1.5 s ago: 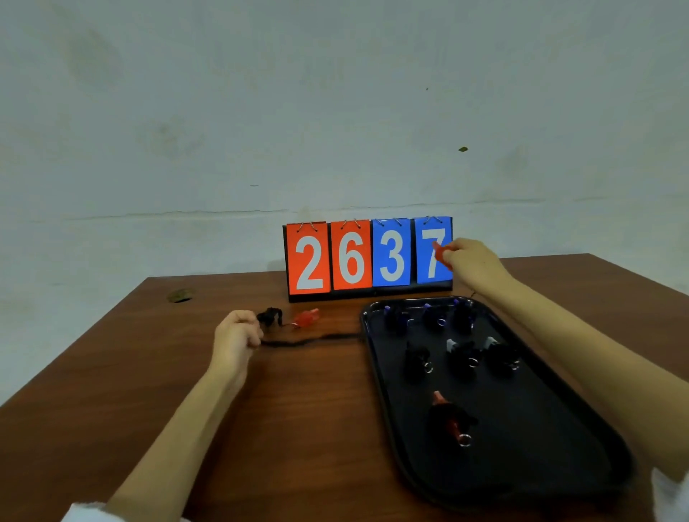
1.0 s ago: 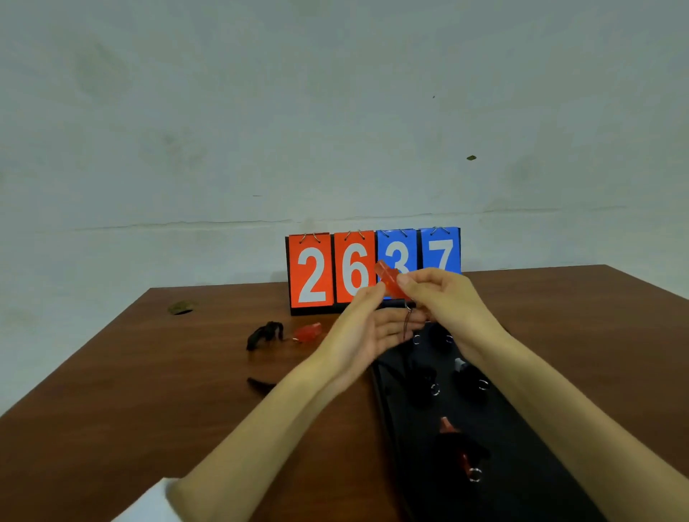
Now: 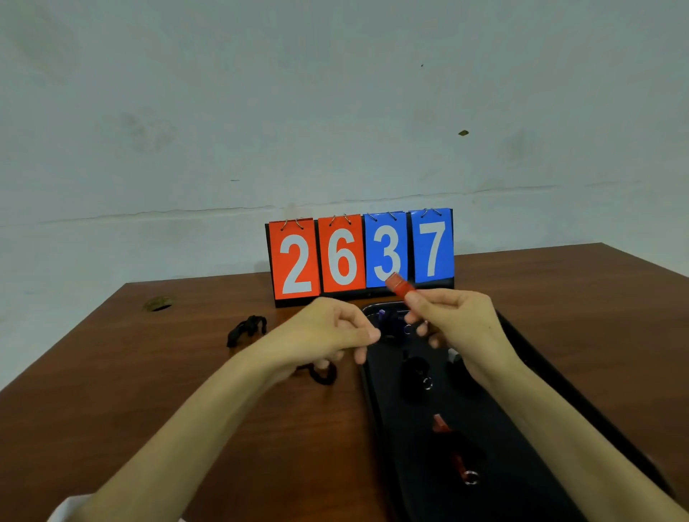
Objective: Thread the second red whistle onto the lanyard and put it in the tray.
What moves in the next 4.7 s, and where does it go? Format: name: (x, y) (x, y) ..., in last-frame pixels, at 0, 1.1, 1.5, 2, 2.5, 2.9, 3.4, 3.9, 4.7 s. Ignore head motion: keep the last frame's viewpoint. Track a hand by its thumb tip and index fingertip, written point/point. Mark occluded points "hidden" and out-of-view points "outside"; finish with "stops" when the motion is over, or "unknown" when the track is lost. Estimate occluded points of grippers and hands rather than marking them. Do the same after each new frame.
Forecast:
red whistle with black lanyard: (402, 288) (386, 310) (354, 360) (361, 326) (392, 297) (379, 336) (358, 354) (371, 313) (370, 352)
left hand: (383, 330)/(381, 341) (395, 337)/(386, 361) (368, 318)/(354, 335) (358, 312)/(357, 347) (385, 318)/(377, 344) (379, 320)/(366, 330) (363, 311)/(351, 338) (369, 312)/(379, 346) (374, 337)/(368, 340)
right hand: (406, 293)/(402, 299) (396, 320)/(403, 315) (368, 362)/(363, 355) (376, 338)/(372, 334) (402, 309)/(402, 305) (387, 341)/(386, 333) (371, 356)/(374, 358) (387, 325)/(383, 321) (378, 353)/(378, 350)

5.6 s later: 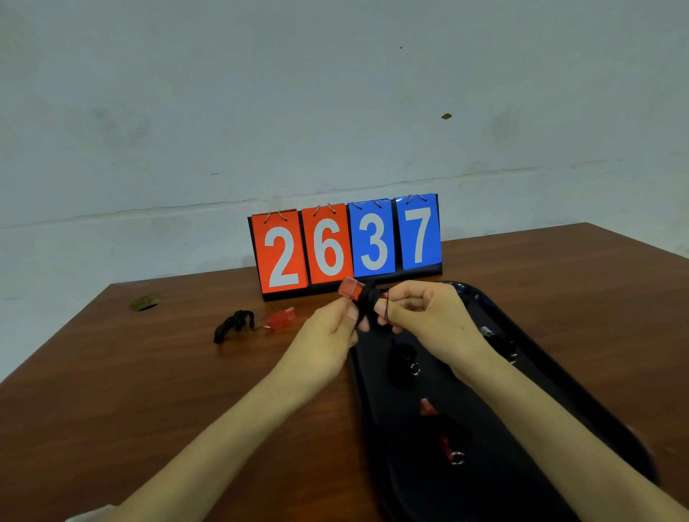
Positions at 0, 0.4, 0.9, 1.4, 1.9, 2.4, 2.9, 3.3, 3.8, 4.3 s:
red whistle with black lanyard: (363, 296) (368, 310) (357, 315) (361, 315) (363, 331) (359, 333) (361, 334) (357, 343) (409, 360) (554, 440)
left hand: (358, 305)/(370, 328) (360, 314)/(366, 302) (354, 298)/(357, 288) (360, 307)/(358, 297) (361, 318)/(365, 300) (347, 326)/(345, 311) (349, 317)/(367, 309) (353, 330)/(359, 331) (396, 325)/(398, 331) (525, 407)/(525, 406)
right hand: (377, 304)/(374, 304) (373, 318)/(377, 314) (361, 323)/(366, 318) (362, 322)/(367, 318) (359, 330)/(363, 325) (364, 336)/(367, 333) (365, 333)/(364, 329) (361, 340)/(361, 337) (417, 350)/(398, 341) (528, 444)/(522, 396)

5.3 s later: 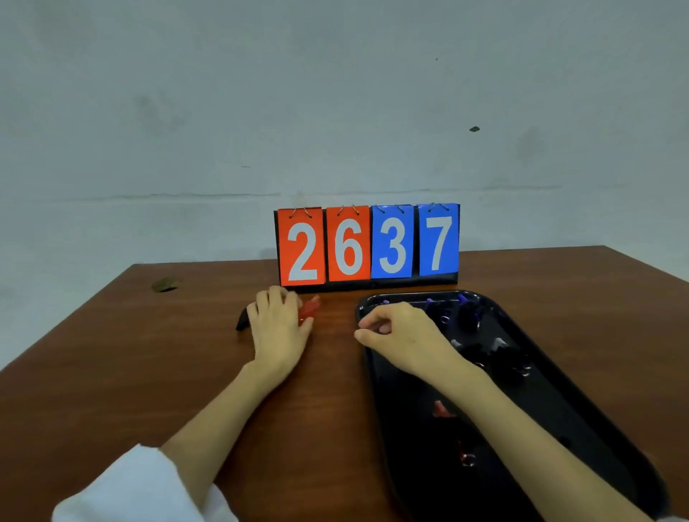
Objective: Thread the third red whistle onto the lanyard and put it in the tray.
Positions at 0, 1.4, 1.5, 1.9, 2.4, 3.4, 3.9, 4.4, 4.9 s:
red whistle with black lanyard: (308, 308) (433, 275) (418, 274) (390, 282) (431, 267) (357, 335) (377, 287) (390, 293) (348, 335)
left hand: (311, 311)/(298, 302) (297, 309)/(289, 313) (308, 315)/(306, 315) (392, 286)/(407, 290) (409, 313)/(415, 290) (364, 312)/(371, 314) (375, 304)/(376, 324) (382, 310)/(375, 324) (369, 306)/(357, 321)
right hand: (355, 325)/(358, 321) (429, 269)/(436, 280) (417, 267)/(414, 285) (398, 279)/(374, 281) (435, 263)/(412, 274) (367, 341)/(361, 335) (385, 297)/(381, 298) (395, 303)/(403, 296) (364, 342)/(361, 334)

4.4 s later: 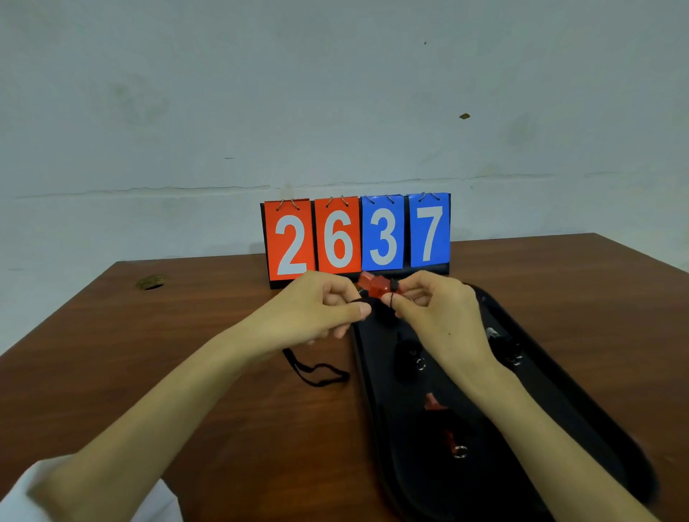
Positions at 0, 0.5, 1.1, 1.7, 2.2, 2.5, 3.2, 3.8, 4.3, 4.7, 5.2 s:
red whistle with black lanyard: (379, 285) (336, 330) (375, 273) (365, 306) (341, 311) (367, 274) (356, 316) (339, 321) (371, 290) (375, 290) (371, 300)
left hand: (371, 304)/(364, 318) (357, 300)/(346, 315) (372, 293)/(371, 313) (365, 287)/(351, 314) (357, 279)/(327, 318) (365, 288)/(365, 326) (376, 309)/(358, 321) (366, 306)/(355, 335) (363, 312)/(377, 315) (365, 296)/(371, 288) (363, 290)/(367, 277)
right hand: (385, 296)/(393, 288) (353, 336)/(350, 329) (385, 285)/(387, 282) (363, 319)/(365, 307) (357, 323)/(353, 310) (378, 289)/(376, 284) (362, 320)/(356, 315) (355, 327)/(346, 321) (384, 298)/(385, 292) (380, 296)/(384, 291) (369, 306)/(374, 298)

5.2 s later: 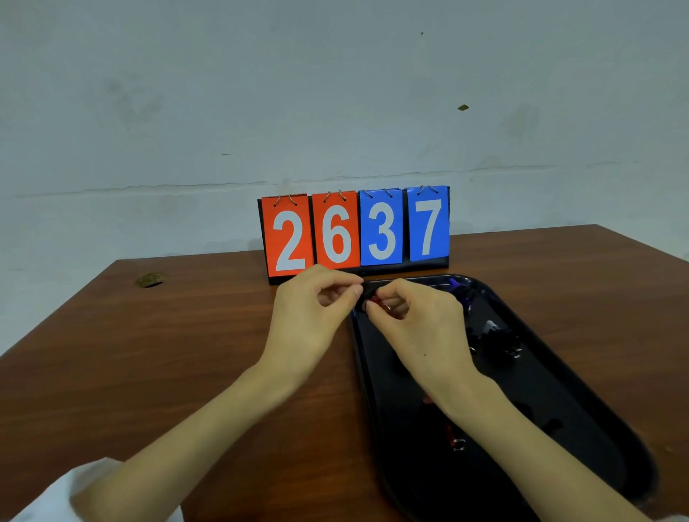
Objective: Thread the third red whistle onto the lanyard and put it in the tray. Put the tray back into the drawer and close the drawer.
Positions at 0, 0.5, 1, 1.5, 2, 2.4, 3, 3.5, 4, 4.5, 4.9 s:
red whistle with black lanyard: hidden hidden hidden hidden hidden (520, 427) (515, 422) (485, 399) (476, 395) (523, 404) outside
red whistle with black lanyard: (368, 295) (362, 311) (356, 317) (361, 319) (355, 326) (431, 337) (581, 402) (578, 412) (555, 401) (613, 419) outside
black plastic tray: (478, 389) (478, 389) (478, 389) (478, 389) (478, 389) (478, 389) (478, 389) (478, 389) (465, 382) (506, 395) outside
left hand: (360, 284)/(363, 272) (364, 298)/(360, 293) (348, 303)/(357, 310) (354, 307)/(359, 306) (354, 297)/(364, 297) (413, 321)/(425, 316) (572, 458)/(532, 374) (535, 420)/(526, 354) (356, 339)/(345, 325) (392, 353)/(392, 348) (578, 439)/(594, 445)
right hand: (366, 301)/(372, 292) (365, 325)/(365, 319) (357, 317)/(363, 315) (359, 319)/(365, 316) (354, 330)/(355, 324) (445, 322)/(445, 331) (552, 401)/(569, 356) (561, 369)/(564, 353) (534, 337)/(529, 334) (594, 360)/(581, 351) outside

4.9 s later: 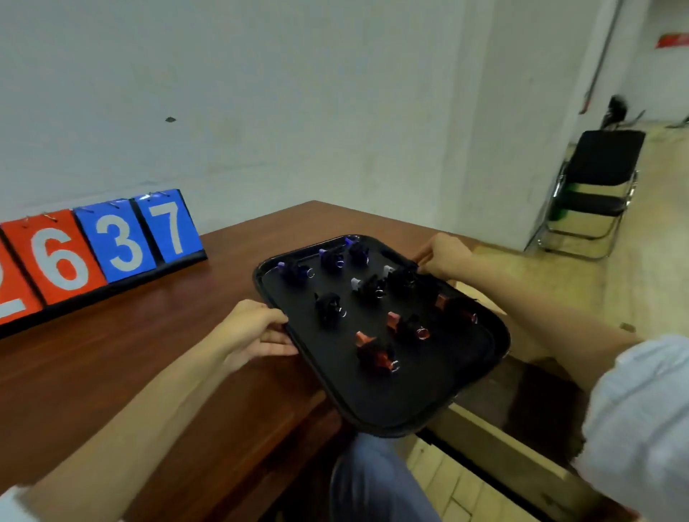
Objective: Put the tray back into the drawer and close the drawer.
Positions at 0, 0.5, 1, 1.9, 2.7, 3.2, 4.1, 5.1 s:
red whistle with black lanyard: (408, 327) (613, 392) (579, 416) (517, 377) (526, 381) (522, 395) (558, 403) hidden
red whistle with black lanyard: (455, 310) (681, 382) (645, 412) (557, 365) (538, 356) (534, 367) (574, 382) hidden
black plastic tray: (379, 324) (593, 382) (572, 402) (512, 372) (484, 369) (482, 378) (511, 382) (433, 339)
wooden desk drawer: (517, 425) (517, 425) (517, 425) (517, 425) (517, 425) (517, 425) (599, 403) (469, 355)
left hand: (288, 320)/(298, 319) (483, 357)/(482, 346) (466, 377)/(457, 364) (431, 364)/(414, 351) (466, 389)/(458, 385) (471, 401)/(443, 398) (673, 418)/(661, 395) (467, 357)/(468, 346)
right hand: (423, 271)/(413, 266) (625, 323)/(608, 313) (600, 356)/(593, 346) (520, 321)/(514, 320) (509, 333)/(493, 330) (508, 347)/(492, 343) (662, 376)/(657, 381) (467, 361)/(469, 365)

